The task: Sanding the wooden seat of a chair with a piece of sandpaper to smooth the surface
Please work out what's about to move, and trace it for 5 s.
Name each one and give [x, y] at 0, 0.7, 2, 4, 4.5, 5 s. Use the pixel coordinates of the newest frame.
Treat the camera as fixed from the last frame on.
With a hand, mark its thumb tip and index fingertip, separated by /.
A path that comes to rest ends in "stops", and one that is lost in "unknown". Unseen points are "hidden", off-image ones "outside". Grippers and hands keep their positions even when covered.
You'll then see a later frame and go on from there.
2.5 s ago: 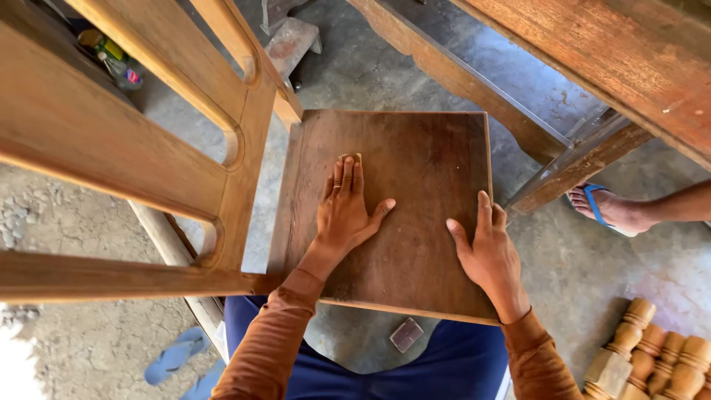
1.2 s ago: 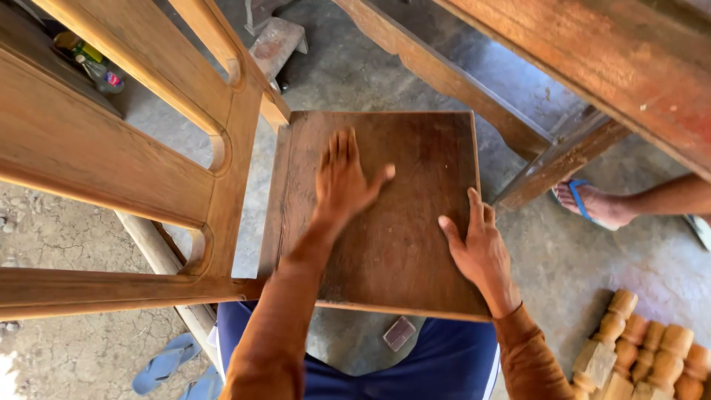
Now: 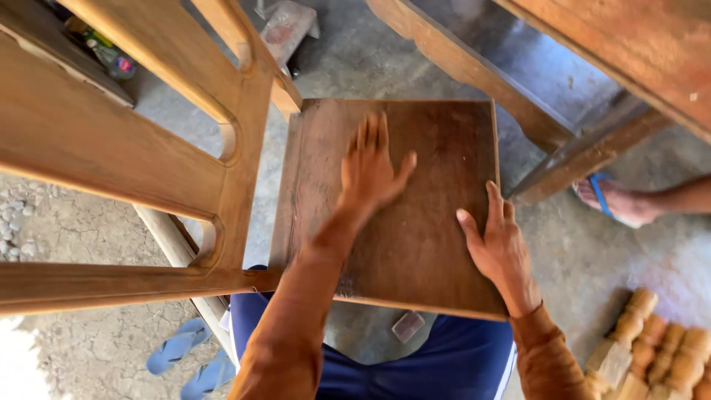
small brown piece of sandpaper: [372, 136] [347, 210] [363, 241] [363, 241] [375, 234] [378, 230]
left hand: [411, 155]/[380, 117] [381, 230]/[353, 191] [350, 287]/[331, 254] unknown
right hand: [461, 213]/[490, 185] [462, 218]/[488, 190] [471, 217]/[495, 190] [351, 150]/[365, 128] [352, 252]/[372, 206] [334, 278]/[360, 220]

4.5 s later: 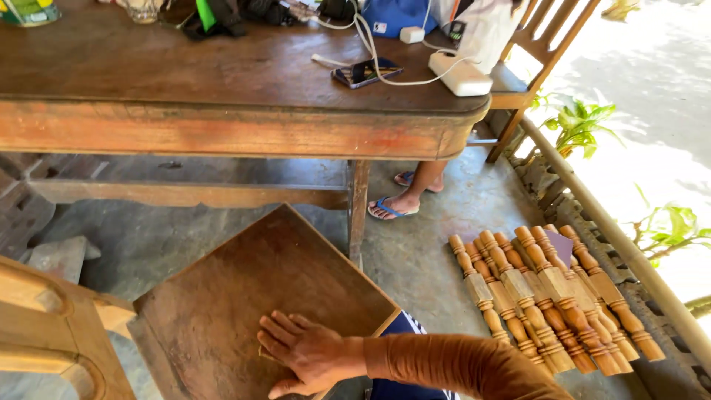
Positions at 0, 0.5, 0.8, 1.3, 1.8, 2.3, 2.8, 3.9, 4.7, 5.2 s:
small brown piece of sandpaper: [283, 350] [283, 344] [207, 272] [207, 284] [234, 268] [292, 353] [297, 392] [253, 302] [255, 295] [239, 268]
right hand: [275, 384]/[263, 331] outside/[261, 351] [194, 328]/[194, 276] [188, 344]/[185, 289] [222, 309]/[218, 265] outside/[270, 357] outside/[286, 388] [246, 364]/[242, 300] [245, 353]/[238, 292] [232, 318]/[232, 270]

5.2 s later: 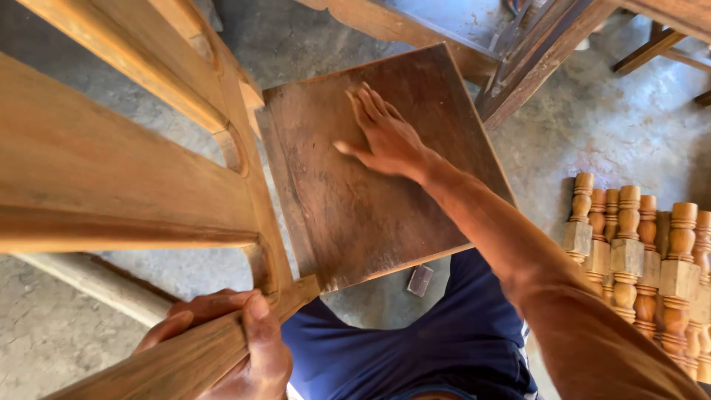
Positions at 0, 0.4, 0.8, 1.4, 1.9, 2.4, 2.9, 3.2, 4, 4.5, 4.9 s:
small brown piece of sandpaper: [364, 106] [381, 127] [390, 156] [355, 71] [360, 68] [356, 139] [357, 152] [350, 82] [398, 183] [398, 184] [389, 147]
left hand: [250, 303]/[186, 313] [258, 308]/[182, 318] [267, 311]/[226, 315] [272, 326]/[213, 309] [258, 301]/[190, 305] [249, 299]/[216, 305] [246, 299]/[176, 312] [247, 303]/[175, 316] [240, 308]/[167, 323] [248, 305]/[190, 310] [246, 303]/[175, 314]
right hand: [342, 155]/[356, 105] [353, 179]/[368, 113] [365, 212]/[378, 145] [324, 126]/[347, 67] [319, 125]/[344, 63] [331, 190]/[345, 128] [335, 207]/[344, 141] [317, 145]/[336, 80] [379, 238]/[384, 168] [381, 242]/[384, 172] [368, 209]/[381, 144]

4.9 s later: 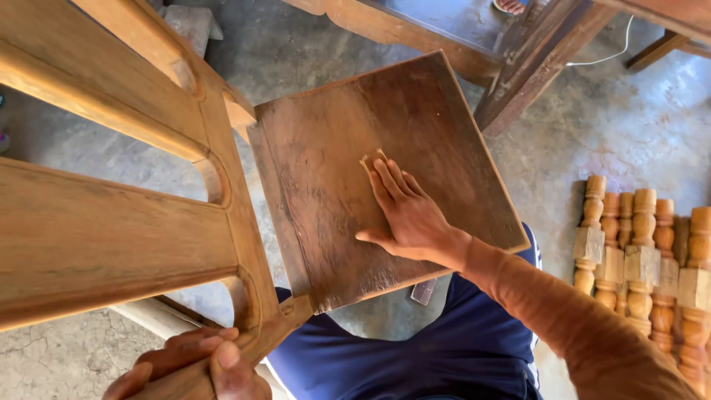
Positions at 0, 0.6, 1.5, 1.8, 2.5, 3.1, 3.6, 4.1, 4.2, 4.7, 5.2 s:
small brown piece of sandpaper: [381, 172] [374, 129] [377, 164] [362, 91] [385, 198] [360, 178] [327, 148] [303, 134] [292, 121] [280, 128] [285, 127]
left hand: [222, 347]/[147, 361] [229, 356]/[155, 363] [227, 350]/[144, 365] [226, 349]/[142, 361] [253, 366]/[231, 370] [260, 365]/[234, 378] [245, 356]/[156, 371] [237, 357]/[153, 368] [235, 358]/[149, 364] [232, 360]/[145, 370] [234, 361]/[144, 371]
right hand: [360, 235]/[374, 169] [346, 171]/[361, 113] [347, 216]/[368, 149] [327, 156]/[354, 89] [364, 267]/[377, 191] [343, 233]/[345, 161] [310, 208]/[310, 135] [287, 197]/[292, 127] [275, 183]/[287, 118] [266, 195]/[273, 127] [273, 191]/[276, 124]

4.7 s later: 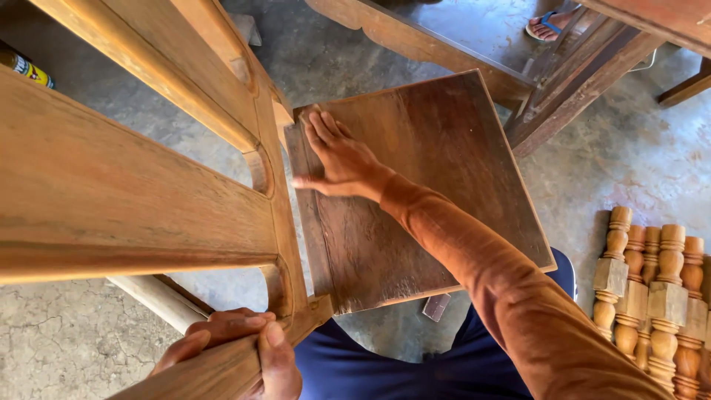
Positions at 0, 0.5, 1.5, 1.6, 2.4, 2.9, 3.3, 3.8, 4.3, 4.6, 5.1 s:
small brown piece of sandpaper: [317, 124] [321, 123] [364, 147] [383, 101] [486, 193] [490, 195] [495, 200] [496, 207] [471, 244] [454, 245] [415, 172]
left hand: [269, 333]/[195, 331] [271, 335]/[196, 331] [276, 334]/[201, 330] [275, 323]/[226, 317] [421, 253]/[385, 227] [490, 123]/[482, 116] [398, 138]/[371, 110] [494, 276]/[478, 235] [516, 271]/[481, 229] [470, 286]/[466, 245] [444, 195]/[416, 160]
right hand: [298, 187]/[309, 123] [304, 184]/[313, 120] [350, 189]/[361, 130] [357, 138]/[373, 89] [483, 237]/[481, 195] [491, 223]/[485, 194] [491, 230]/[487, 206] [496, 226]/[500, 194] [518, 219]/[507, 197] [491, 196]/[509, 165] [470, 180]/[499, 150]

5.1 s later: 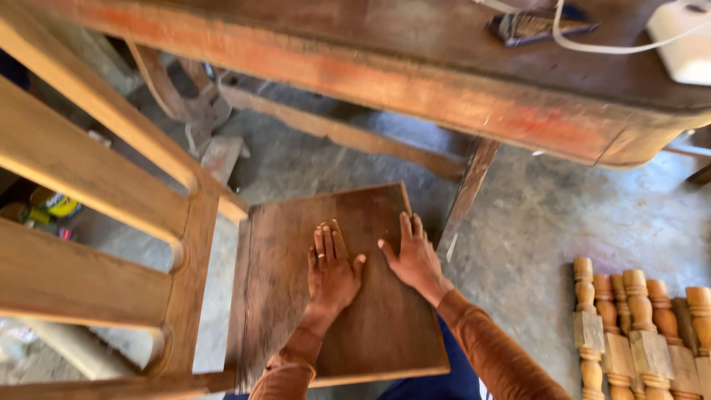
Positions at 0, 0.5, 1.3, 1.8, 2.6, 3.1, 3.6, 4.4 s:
small brown piece of sandpaper: [332, 240] [330, 241] [335, 261] [333, 274] [339, 208] [336, 205] [337, 220] [344, 220]
left hand: [361, 258]/[332, 230] [365, 264]/[333, 229] [373, 286]/[335, 246] [372, 292]/[338, 254] [372, 232]/[343, 205] [368, 221]/[337, 195] [364, 233]/[334, 205] [378, 236]/[341, 201]
right hand: [383, 243]/[407, 214] [385, 239]/[407, 215] [388, 237]/[408, 212] [382, 235]/[406, 208] [382, 184]/[404, 163] [386, 175]/[401, 168] stops

